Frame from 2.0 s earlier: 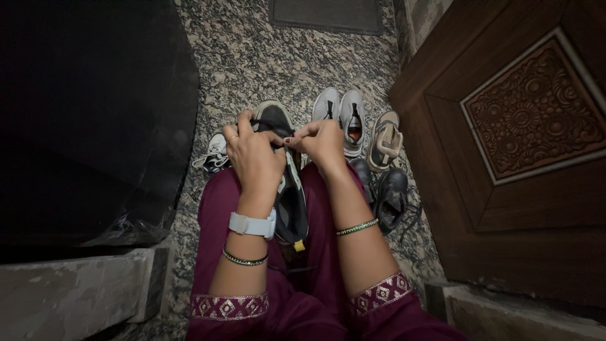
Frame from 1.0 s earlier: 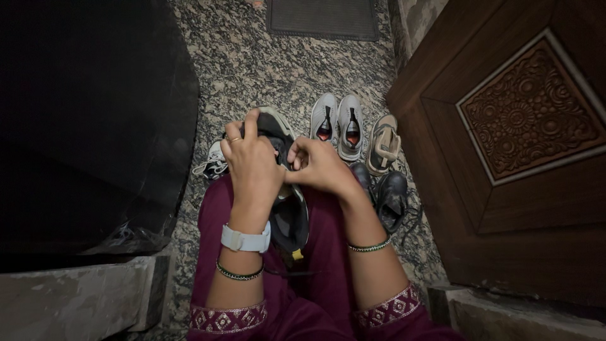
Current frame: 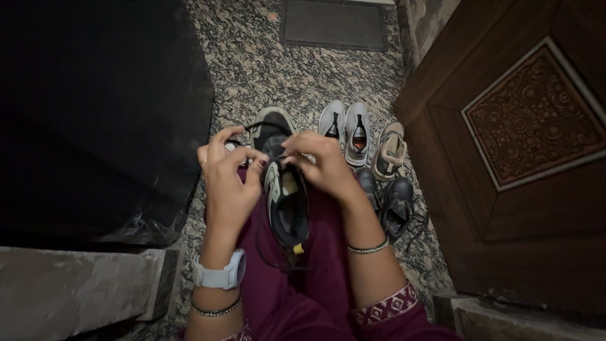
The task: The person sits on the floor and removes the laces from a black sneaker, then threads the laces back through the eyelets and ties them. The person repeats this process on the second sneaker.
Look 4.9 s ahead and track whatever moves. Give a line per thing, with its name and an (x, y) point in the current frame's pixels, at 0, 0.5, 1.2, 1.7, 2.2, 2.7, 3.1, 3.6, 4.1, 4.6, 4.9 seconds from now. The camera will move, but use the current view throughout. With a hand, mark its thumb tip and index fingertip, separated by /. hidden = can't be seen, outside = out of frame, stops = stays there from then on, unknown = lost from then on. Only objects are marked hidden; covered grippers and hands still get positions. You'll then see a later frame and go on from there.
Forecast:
black shoelace: (278, 152) (287, 147) (281, 140) (292, 155) (296, 179) (313, 203) (313, 207) (308, 208) (253, 139) (272, 151) (271, 158)
left hand: (256, 165)/(261, 160) (254, 147)/(234, 134) (258, 150)/(250, 135) (267, 159)/(268, 120) (263, 150)/(271, 117) (269, 151)/(273, 117) (271, 148)/(273, 115) (248, 151)/(244, 151) (195, 139)/(211, 133) (164, 150)/(172, 145) (233, 154)/(229, 132)
right hand: (287, 161)/(286, 152) (330, 149)/(324, 152) (327, 143)/(334, 134) (300, 161)/(303, 161) (298, 222)/(300, 228) (371, 277)/(380, 285) outside (368, 177)/(368, 174) (236, 218)/(232, 201) (320, 147)/(311, 158) (288, 158)/(283, 154)

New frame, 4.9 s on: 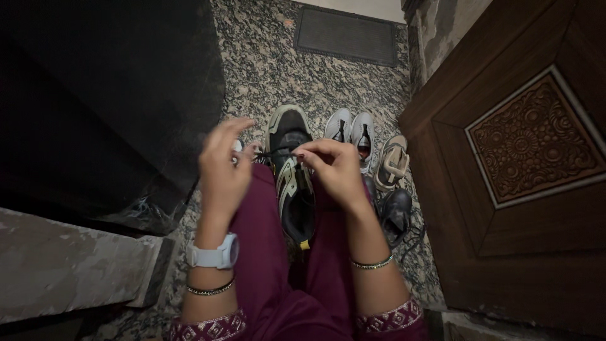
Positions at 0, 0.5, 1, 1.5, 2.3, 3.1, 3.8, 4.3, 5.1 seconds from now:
black shoelace: (287, 153) (287, 153) (286, 152) (286, 152) (286, 144) (284, 146) (298, 160) (315, 196) (305, 177)
left hand: (253, 145)/(251, 124) (267, 164)/(282, 146) (272, 156)/(276, 145) (268, 158)/(276, 148) (281, 141)/(278, 134) (278, 145)/(277, 141) (304, 189)/(272, 119) (291, 171)/(267, 131) (288, 167)/(274, 173)
right hand: (303, 154)/(298, 151) (289, 161)/(296, 149) (288, 162)/(288, 148) (290, 164)/(289, 149) (292, 153)/(290, 144) (290, 152)/(290, 144) (319, 177)/(317, 174) (372, 255)/(363, 249) (319, 204)/(320, 204)

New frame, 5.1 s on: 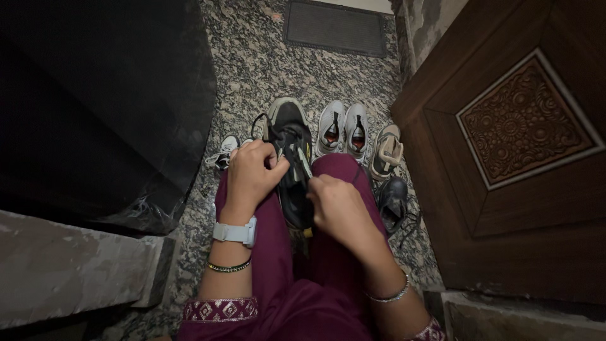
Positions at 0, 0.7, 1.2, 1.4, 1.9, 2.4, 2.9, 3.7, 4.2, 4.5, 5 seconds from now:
black shoelace: (299, 168) (318, 205) (321, 197) (313, 194) (307, 204) (360, 194) (312, 169) (356, 225) (348, 188) (349, 195) (342, 241)
left hand: (282, 159)/(269, 166) (281, 156)/(271, 160) (282, 157)/(270, 163) (282, 157)/(270, 162) (278, 152)/(269, 157) (341, 197)/(339, 192) (231, 142)/(236, 147) (312, 219)/(298, 217) outside/(166, 334) outside (387, 278)/(390, 267)
right hand: (314, 193)/(316, 193) (345, 282)/(346, 282) (335, 207)/(349, 167) (324, 208)/(318, 195) (324, 241)/(329, 241) (402, 200)/(391, 218) (400, 195)/(388, 189) (445, 245)/(429, 236) outside/(586, 277) (592, 278)/(568, 279) (431, 233)/(406, 202)

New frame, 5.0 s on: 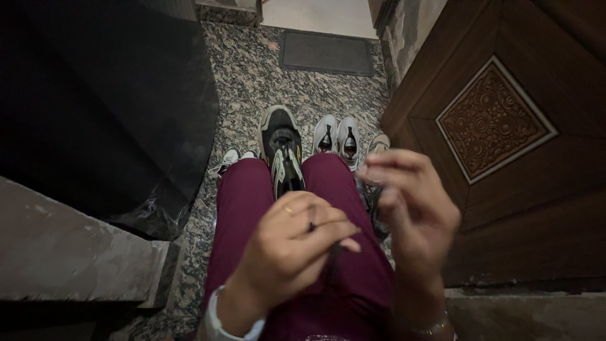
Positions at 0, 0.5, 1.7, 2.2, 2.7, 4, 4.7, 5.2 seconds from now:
black sneaker with yellow heel tab: (285, 166) (285, 166) (285, 166) (285, 166) (285, 166) (290, 167) (294, 163) (294, 157)
black shoelace: (317, 208) (249, 200) (276, 118) (339, 160) (395, 167) (293, 153) (302, 150) (306, 145)
left hand: (354, 237)/(356, 227) (267, 186)/(266, 166) (252, 31)/(248, 66) (285, 147)/(271, 140) (263, 247)/(299, 256) (298, 118)/(300, 123) (281, 132)/(276, 134) (294, 153)/(282, 150)
right hand: (386, 195)/(369, 176) (269, 219)/(269, 179) (418, 28)/(400, 44) (423, 84)/(435, 77) (496, 118)/(497, 119) (302, 161)/(296, 157) (315, 153)/(314, 149) (318, 148)/(320, 143)

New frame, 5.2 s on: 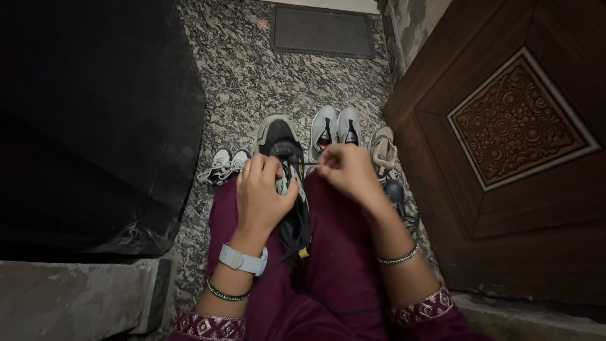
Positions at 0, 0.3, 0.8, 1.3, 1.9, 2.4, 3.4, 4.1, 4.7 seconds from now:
black sneaker with yellow heel tab: (292, 183) (290, 184) (288, 186) (289, 186) (288, 184) (289, 185) (286, 199) stops
black shoelace: (305, 164) (294, 164) (287, 167) (286, 163) (295, 198) (294, 225) (320, 217) (320, 230) (388, 120)
left hand: (292, 178)/(277, 176) (286, 174)/(270, 153) (280, 171)/(260, 130) (277, 172)/(257, 133) (275, 171)/(258, 132) (273, 173)/(261, 136) (296, 286)/(285, 280) (277, 314)/(288, 307) unknown
right hand: (319, 167)/(322, 161) (296, 158)/(294, 147) (285, 147)/(281, 139) (298, 144)/(291, 137) (294, 211)/(311, 208) (301, 273)/(308, 265) (348, 247)/(361, 235) (344, 284)/(338, 280) unknown

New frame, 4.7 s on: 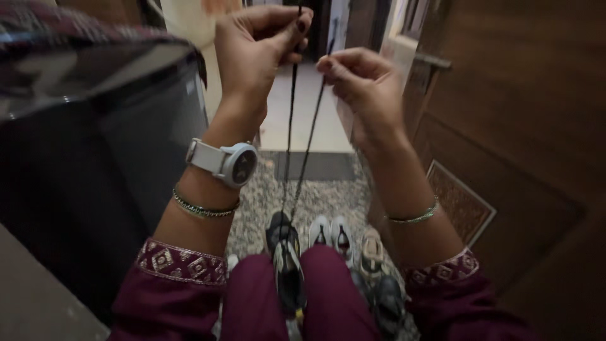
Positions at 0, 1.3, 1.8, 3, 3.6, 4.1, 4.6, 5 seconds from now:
black sneaker with yellow heel tab: (286, 262) (286, 262) (288, 243) (291, 235) stops
black shoelace: (300, 156) (319, 239) (296, 234) (295, 225) (298, 229) (307, 234) (307, 251) (310, 241)
left hand: (303, 18)/(305, 13) (254, 234)/(269, 234) (283, 240)/(269, 227) (301, 257)/(301, 238) (291, 246)/(291, 239) (288, 240)/(287, 230) (294, 251)/(301, 248) (263, 244)/(268, 239)
right hand: (329, 62)/(327, 59) (344, 174)/(343, 181) (304, 237)/(310, 229) (309, 238)/(310, 231) (307, 239)/(310, 236) (319, 242)/(318, 246) (318, 257)/(313, 254) (364, 232)/(360, 229)

